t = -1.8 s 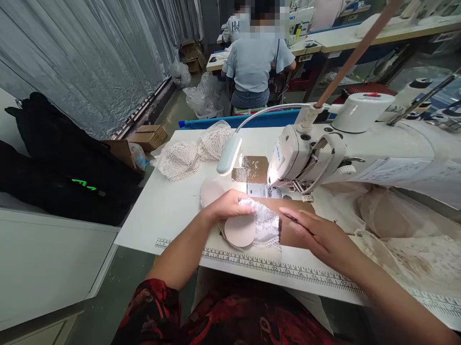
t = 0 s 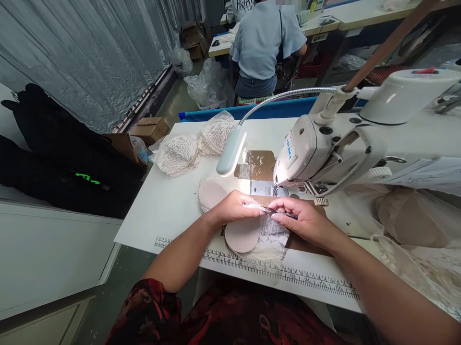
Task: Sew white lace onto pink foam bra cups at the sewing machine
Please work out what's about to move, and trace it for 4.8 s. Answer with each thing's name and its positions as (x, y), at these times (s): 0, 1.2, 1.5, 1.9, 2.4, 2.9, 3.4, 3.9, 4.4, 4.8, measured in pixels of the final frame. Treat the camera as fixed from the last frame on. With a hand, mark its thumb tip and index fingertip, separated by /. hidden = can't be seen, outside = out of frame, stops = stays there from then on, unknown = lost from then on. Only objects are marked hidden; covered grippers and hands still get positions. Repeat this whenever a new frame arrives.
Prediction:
dark metal thread snips: (279, 213) (274, 216) (270, 208) (283, 220) (280, 211) (284, 216) (268, 239) (278, 209) (283, 207) (278, 208)
pink foam bra cup with white lace: (252, 237) (256, 245) (257, 245) (261, 251) (271, 252) (277, 253) (292, 270) (316, 273) stops
pink foam bra cup with white lace: (212, 193) (212, 193) (212, 193) (212, 193) (212, 193) (231, 188) (237, 205) (247, 222) (252, 235) (254, 233)
left hand: (268, 214)/(263, 215) (268, 224)/(250, 224) (270, 222)/(258, 225) (243, 217)/(252, 209) (252, 218)/(241, 223) (239, 198)/(234, 180) (241, 192)/(242, 180) (251, 198)/(250, 199) (269, 215)/(263, 213) (270, 214)/(268, 214)
right hand: (272, 214)/(267, 212) (267, 218)/(263, 218) (266, 213)/(263, 210) (271, 225)/(272, 224) (270, 214)/(275, 222) (276, 217)/(273, 220) (277, 239)/(266, 242) (266, 211)/(262, 211) (271, 210)/(267, 214) (277, 210)/(266, 203)

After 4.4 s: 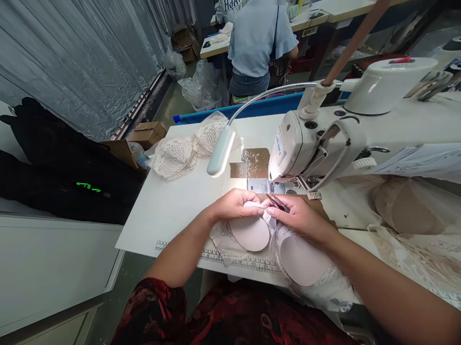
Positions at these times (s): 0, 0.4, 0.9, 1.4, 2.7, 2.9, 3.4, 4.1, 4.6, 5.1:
dark metal thread snips: (278, 203) (274, 205) (276, 204) (268, 208) (267, 207) (268, 208) (303, 216) (247, 204) (278, 222) (307, 239)
pink foam bra cup with white lace: (310, 266) (310, 266) (310, 266) (310, 266) (310, 266) (310, 266) (312, 273) (227, 226) (207, 134) (211, 133)
pink foam bra cup with white lace: (246, 233) (248, 232) (248, 233) (243, 230) (252, 234) (252, 234) (250, 237) (196, 222) (171, 154) (170, 156)
left hand: (265, 213)/(259, 211) (265, 211)/(265, 211) (268, 214)/(265, 215) (245, 212)/(242, 209) (263, 213)/(263, 214) (264, 215)/(260, 217) (261, 221)/(253, 216) (188, 212)/(191, 211) (174, 165)/(173, 145) (194, 183)/(193, 167)
right hand: (267, 207)/(263, 212) (272, 207)/(262, 201) (268, 206)/(264, 207) (265, 211)/(269, 221) (267, 209)/(262, 209) (267, 211)/(262, 209) (292, 222)/(289, 213) (238, 206)/(230, 204) (221, 161)/(213, 152) (319, 246)/(295, 230)

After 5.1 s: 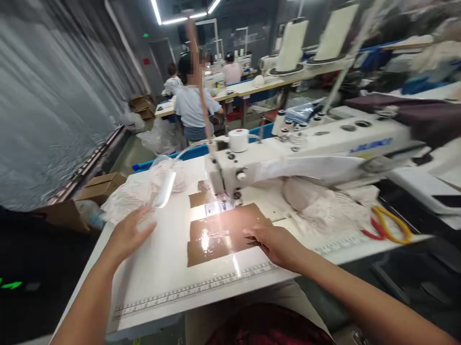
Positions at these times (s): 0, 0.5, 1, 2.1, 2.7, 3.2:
dark metal thread snips: (251, 240) (309, 207) (333, 210) hidden hidden hidden
pink foam bra cup with white lace: hidden hidden (305, 208) (185, 295) (186, 313) (193, 300)
pink foam bra cup with white lace: hidden hidden hidden (180, 246) (146, 250) (146, 250)
left hand: (156, 221)/(154, 208) (289, 228)/(285, 215) (317, 196)/(303, 191) (188, 275)/(190, 268) (197, 299)/(206, 268) (191, 260)/(204, 258)
right hand: (260, 242)/(242, 236) (310, 209)/(307, 203) (323, 211)/(311, 212) unknown

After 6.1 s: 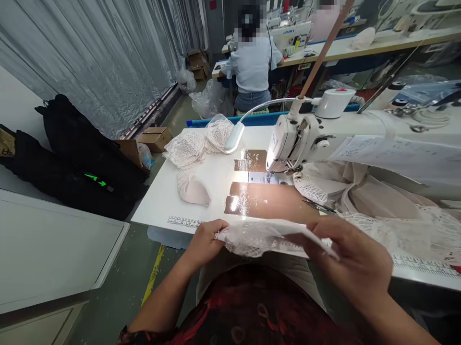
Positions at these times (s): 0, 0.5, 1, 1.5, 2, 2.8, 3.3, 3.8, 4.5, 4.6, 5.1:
pink foam bra cup with white lace: (267, 237) (268, 248) (265, 230) (263, 215) (270, 217) (259, 232) (263, 234) (266, 233) (248, 186) (250, 187) (256, 201)
left hand: (235, 238)/(238, 242) (259, 254)/(267, 230) (256, 224)/(257, 227) (251, 212)/(263, 209) (242, 243)/(240, 236) (259, 227)/(258, 225) (259, 217)/(260, 229) (269, 221)/(265, 225) (267, 188)/(265, 194) (274, 195)/(270, 198) (269, 193)/(274, 190)
right hand: (291, 235)/(298, 240) (265, 248)/(259, 240) (283, 213)/(274, 223) (273, 219)/(270, 224) (277, 216)/(280, 220) (261, 222)/(265, 231) (263, 219)/(263, 226) (268, 216)/(272, 226) (293, 191)/(287, 192) (288, 189)/(280, 192) (281, 196)/(272, 197)

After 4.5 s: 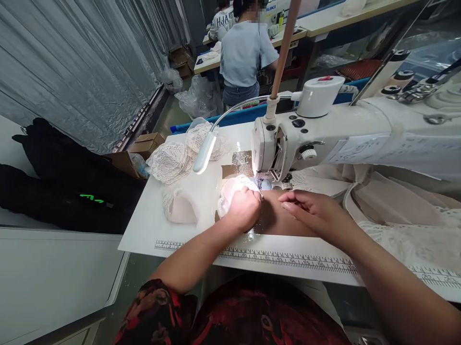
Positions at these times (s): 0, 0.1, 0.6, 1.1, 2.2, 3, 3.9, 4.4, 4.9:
pink foam bra cup with white lace: (236, 196) (239, 198) (247, 213) (242, 197) (241, 195) (240, 187) (217, 202) (211, 197) (181, 205)
pink foam bra cup with white lace: (181, 205) (181, 205) (181, 205) (181, 205) (181, 205) (181, 205) (168, 221) (250, 251) (249, 251)
left hand: (257, 199)/(256, 204) (265, 204)/(262, 207) (259, 204)/(264, 200) (257, 193)/(260, 190) (256, 196)/(261, 194) (252, 193)/(258, 183) (166, 226)/(172, 227) (223, 214)/(223, 217) (210, 235)/(204, 206)
right hand: (283, 204)/(278, 204) (278, 201)/(270, 203) (273, 205)/(264, 206) (273, 200)/(261, 196) (273, 201)/(261, 196) (274, 200)/(260, 193) (262, 210)/(253, 199) (247, 250)/(233, 232) unknown

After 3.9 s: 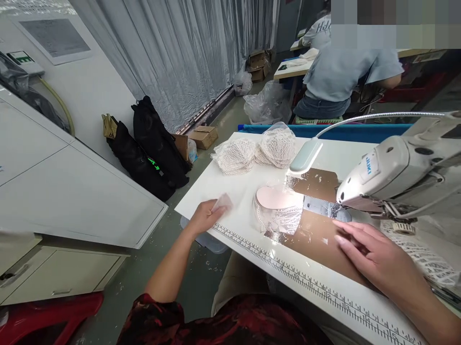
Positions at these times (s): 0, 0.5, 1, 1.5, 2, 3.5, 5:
pink foam bra cup with white lace: (278, 208) (276, 200) (239, 195) stops
pink foam bra cup with white lace: (222, 204) (315, 275) (314, 274) (312, 272) (319, 289) (315, 285) (334, 300)
left hand: (227, 208)/(227, 211) (302, 222)/(294, 225) (268, 236)/(267, 206) (297, 269)/(312, 263) (291, 277)/(300, 269) (321, 295)/(316, 276) (361, 281)/(338, 275)
right hand: (340, 239)/(329, 223) (332, 272)/(301, 244) unknown

